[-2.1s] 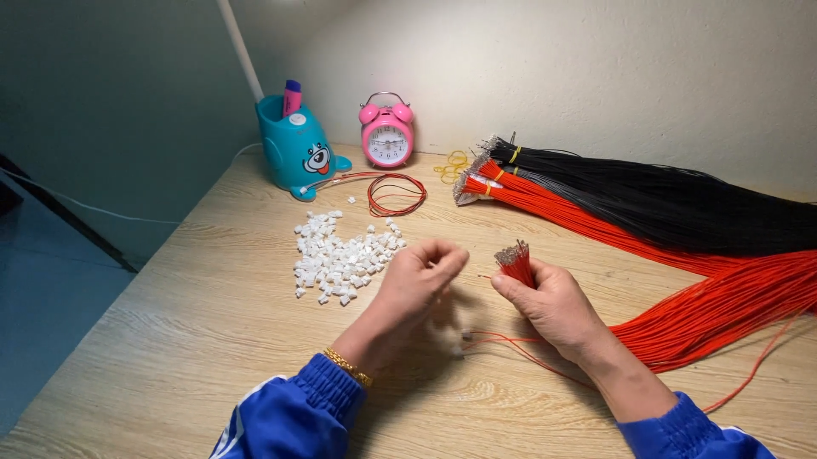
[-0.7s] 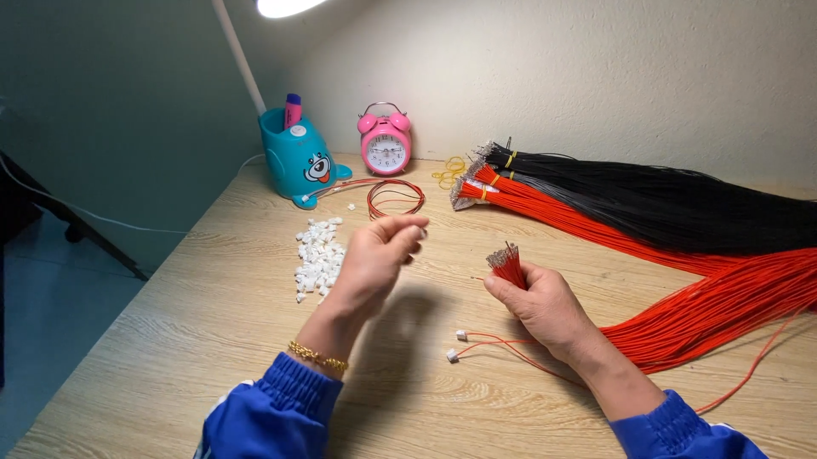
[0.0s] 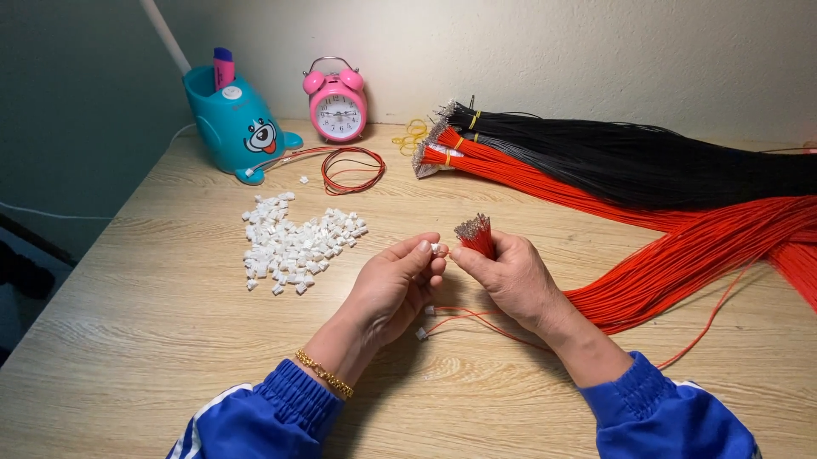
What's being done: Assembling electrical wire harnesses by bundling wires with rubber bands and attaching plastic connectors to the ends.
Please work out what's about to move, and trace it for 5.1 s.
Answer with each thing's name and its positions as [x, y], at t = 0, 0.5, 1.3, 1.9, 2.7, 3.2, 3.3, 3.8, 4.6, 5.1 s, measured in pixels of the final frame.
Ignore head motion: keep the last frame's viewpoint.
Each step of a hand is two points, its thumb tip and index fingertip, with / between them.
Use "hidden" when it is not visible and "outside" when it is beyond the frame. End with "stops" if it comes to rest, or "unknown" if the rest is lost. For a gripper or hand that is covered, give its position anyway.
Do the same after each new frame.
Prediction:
small white plastic connector: [435, 247] [436, 246] [440, 248] [440, 250] [442, 250] [446, 253] [448, 254] [438, 267] [420, 289] [420, 289]
left hand: [429, 243]/[437, 237] [428, 243]/[437, 236] [433, 245]/[437, 238] [435, 246]/[441, 240] [436, 246]/[444, 241] [442, 252]/[447, 245] [442, 252]/[447, 246] [446, 303]/[450, 303] [447, 248]/[447, 250] [433, 247]/[439, 243]
right hand: [454, 254]/[468, 263] [455, 252]/[472, 265] [457, 258]/[472, 268] [458, 257]/[469, 266] [457, 255]/[466, 258] [456, 259]/[469, 269] [454, 257]/[469, 268] [461, 241]/[476, 255] [439, 263]/[455, 274] [456, 248]/[472, 262]

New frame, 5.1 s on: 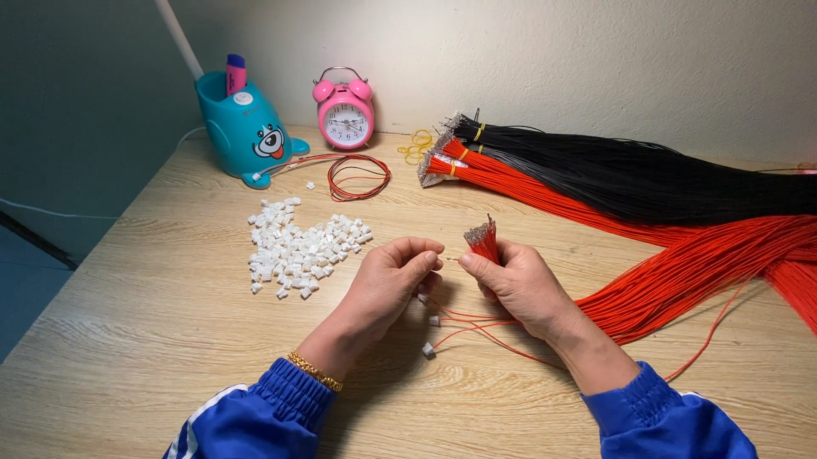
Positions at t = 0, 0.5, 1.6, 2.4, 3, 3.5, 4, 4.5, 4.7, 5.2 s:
left hand: [437, 255]/[443, 251] [445, 261]/[446, 264] [416, 241]/[414, 237] [443, 255]/[450, 247] [446, 260]/[456, 252] [439, 255]/[450, 251] [444, 259]/[453, 254] [448, 259]/[454, 255] [449, 260]/[455, 256] [462, 309]/[460, 308]
right hand: [460, 257]/[475, 270] [451, 268]/[459, 265] [463, 265]/[472, 273] [462, 258]/[479, 273] [460, 263]/[475, 274] [462, 264]/[475, 274] [458, 271]/[470, 277] [456, 270]/[467, 276] [451, 270]/[462, 277] [461, 259]/[480, 274]

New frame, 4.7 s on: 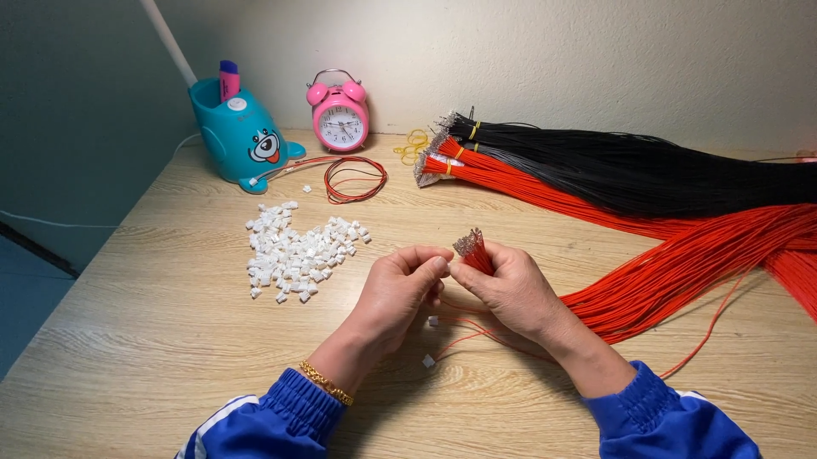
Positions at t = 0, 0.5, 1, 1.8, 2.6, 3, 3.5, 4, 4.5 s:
left hand: [446, 260]/[451, 255] [459, 309]/[457, 307] [458, 257]/[455, 253] [436, 258]/[443, 256] [384, 237]/[386, 226] [364, 238]/[364, 246] [433, 248]/[437, 246] [436, 251]/[444, 246] [437, 252]/[443, 250]
right hand: [447, 269]/[459, 276] [457, 258]/[476, 273] [440, 275]/[456, 284] [454, 263]/[467, 269] [455, 267]/[470, 276] [454, 266]/[470, 278] [458, 261]/[472, 271] stops

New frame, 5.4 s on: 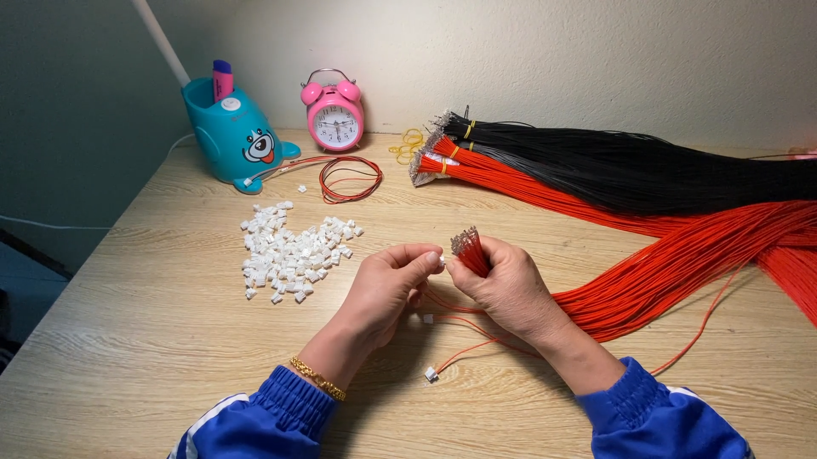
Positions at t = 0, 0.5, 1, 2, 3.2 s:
small white plastic connector: [442, 260] [442, 262] [441, 260] hidden [449, 295]

